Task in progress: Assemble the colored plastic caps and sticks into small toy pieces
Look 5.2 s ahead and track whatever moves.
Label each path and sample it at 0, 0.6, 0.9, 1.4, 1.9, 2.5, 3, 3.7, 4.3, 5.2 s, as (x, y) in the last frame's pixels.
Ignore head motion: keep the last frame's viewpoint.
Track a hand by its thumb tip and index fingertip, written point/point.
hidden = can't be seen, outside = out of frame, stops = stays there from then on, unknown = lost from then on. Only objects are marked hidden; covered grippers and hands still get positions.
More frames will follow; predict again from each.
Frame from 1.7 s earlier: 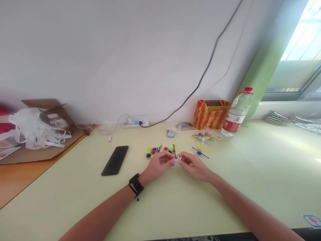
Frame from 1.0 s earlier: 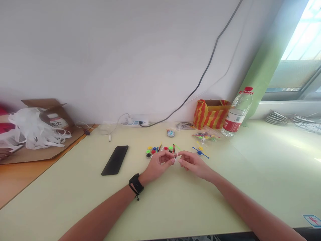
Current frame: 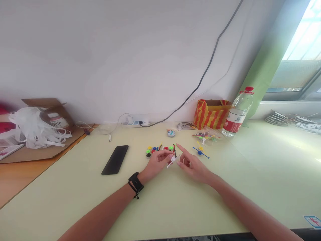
white cap-and-stick spinner: (173, 159) (177, 161) (185, 155) hidden hidden (193, 152) stops
black plastic cap: hidden hidden hidden (171, 154) (172, 160) (173, 160) (173, 162) stops
black arrow stick: (175, 151) (175, 151) (175, 151) (175, 151) (175, 152) (182, 169) (183, 169) (186, 170) (182, 162) (181, 162)
left hand: (173, 156)/(175, 158) (176, 162)/(175, 159) (173, 160)/(174, 155) (169, 161)/(173, 155) (173, 165)/(178, 161) (173, 165)/(178, 160) (174, 165)/(176, 163) (174, 166)/(177, 164) stops
right hand: (178, 163)/(175, 155) (178, 162)/(179, 164) (185, 155)/(189, 159) (188, 156)/(186, 154) (181, 166)/(176, 160) (182, 163)/(180, 164) (185, 164)/(186, 167) (187, 165)/(186, 167) (187, 164)/(183, 166) (188, 165)/(182, 166)

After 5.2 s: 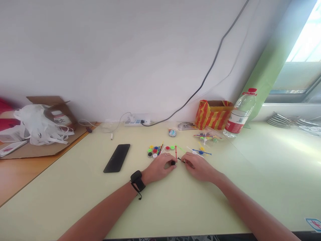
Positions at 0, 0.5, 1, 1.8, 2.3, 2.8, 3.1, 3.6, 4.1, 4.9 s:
black arrow stick: (183, 161) (182, 161) (182, 161) (182, 160) (183, 161) (183, 155) (183, 155) (180, 158) (174, 162) (175, 162)
right hand: (189, 165)/(183, 165) (189, 165)/(183, 165) (188, 164)/(183, 164) (188, 163)/(183, 165) (187, 161)/(188, 165) (186, 156)/(185, 158) (185, 156)/(179, 156) (185, 160)/(176, 153) (182, 161)/(178, 162) (181, 163)/(177, 163)

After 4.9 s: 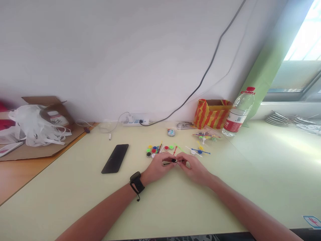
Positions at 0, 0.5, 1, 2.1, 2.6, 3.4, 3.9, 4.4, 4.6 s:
black plastic cap: (174, 161) (179, 159) (194, 154) (193, 154) (193, 154) (193, 154) (193, 154) hidden hidden
black arrow stick: (174, 162) (179, 160) (192, 156) stops
red plastic cap: (167, 147) (167, 147) hidden (168, 153) (172, 155) (177, 161) (177, 162) (173, 160) (173, 160)
red arrow stick: (175, 151) (175, 151) (175, 151) (172, 170) (172, 163) stops
left hand: (178, 164)/(180, 160) (177, 164)/(177, 153) (173, 162)/(173, 149) (172, 155)/(171, 151) (179, 167)/(177, 154) (177, 165)/(182, 161) (176, 165)/(181, 163) (177, 164)/(177, 161) (176, 163)/(177, 162)
right hand: (180, 163)/(176, 162) (184, 158)/(184, 159) (189, 152)/(186, 147) (177, 168)/(176, 173) (176, 165)/(178, 169) (178, 159)/(178, 160) stops

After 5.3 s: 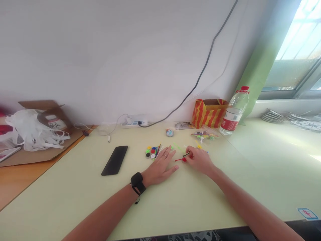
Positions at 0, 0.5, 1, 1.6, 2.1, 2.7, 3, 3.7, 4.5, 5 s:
white cap-and-stick spinner: (189, 149) (189, 149) (189, 149) (189, 149) (189, 149) (189, 149) (189, 149) (189, 149) (189, 149) (194, 145)
green plastic cap: (172, 148) (172, 154) (172, 159) (171, 161) (168, 152) (168, 151) (166, 148) (173, 156) (172, 158) (172, 161)
green arrow stick: (179, 149) (177, 145) (178, 145) hidden hidden hidden (185, 147) (172, 159) stops
yellow cap-and-stick spinner: (199, 147) (199, 147) (199, 147) (199, 147) (199, 147) (199, 147) (199, 147) (199, 147) (199, 147) (192, 150)
left hand: (177, 168)/(178, 152) (177, 167)/(179, 154) (172, 162)/(176, 160) (173, 162)/(175, 162) (170, 157)/(173, 151) (170, 156)/(172, 150) (170, 154)/(170, 145) (177, 161)/(179, 154) (176, 161)/(176, 159) (175, 164)/(174, 163)
right hand: (189, 157)/(188, 156) (180, 159)/(180, 158) (180, 160)/(178, 157) (179, 158)/(179, 158) (180, 161)/(177, 157) (179, 160)/(174, 156) (183, 150)/(180, 145) (178, 156)/(176, 155) (179, 159)/(177, 159) (191, 147)/(191, 142)

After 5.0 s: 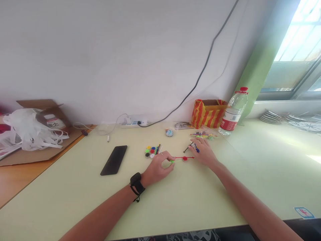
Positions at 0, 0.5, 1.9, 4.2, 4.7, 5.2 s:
white cap-and-stick spinner: (194, 145) (179, 153) (168, 172) (166, 168) stops
black plastic cap: (190, 147) (184, 156) (174, 166) stops
black arrow stick: (189, 148) (184, 156) (175, 166) stops
red plastic cap: (185, 158) (189, 165) (185, 168) stops
red arrow stick: (185, 157) (185, 165) (187, 167) stops
green plastic cap: (172, 161) (171, 158) (173, 172) stops
green arrow stick: (171, 162) (173, 157) (174, 172) stops
blue cap-and-stick spinner: (198, 151) (191, 156) (177, 162) stops
yellow cap-and-stick spinner: (192, 150) (185, 154) hidden (170, 163) stops
clear plastic bag: hidden hidden hidden (184, 115) (184, 119) (179, 121)
left hand: (175, 164)/(174, 163) (173, 159)/(172, 159) (180, 195)/(183, 156) unknown
right hand: (190, 147)/(190, 142) (184, 162)/(181, 149) (181, 150)/(179, 148) (197, 109)/(193, 115) (196, 107)/(194, 114) (187, 126)/(187, 121)

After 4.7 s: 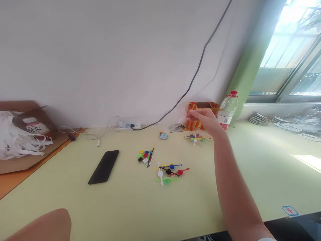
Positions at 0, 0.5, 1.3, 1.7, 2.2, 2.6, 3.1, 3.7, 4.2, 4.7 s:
white cap-and-stick spinner: (160, 173) (160, 173) (160, 173) (160, 173) (160, 173) (160, 173) (160, 173) (160, 175) (165, 170) (171, 116)
yellow cap-and-stick spinner: (165, 168) (165, 168) (165, 168) (165, 168) (165, 168) (165, 168) (165, 168) (158, 169) (167, 162) (177, 118)
clear plastic bag: (178, 123) (173, 125) (163, 128) (166, 129) (162, 128) (160, 131) (162, 132) (157, 134) stops
right hand: (190, 111)/(188, 118) (181, 130)/(181, 125) (179, 129)/(175, 123) (174, 122)/(178, 121) (170, 122)/(170, 126) (171, 141)/(161, 129) (164, 120)/(164, 131) (159, 177)/(155, 170) (161, 165)/(160, 165) (182, 113)/(182, 113)

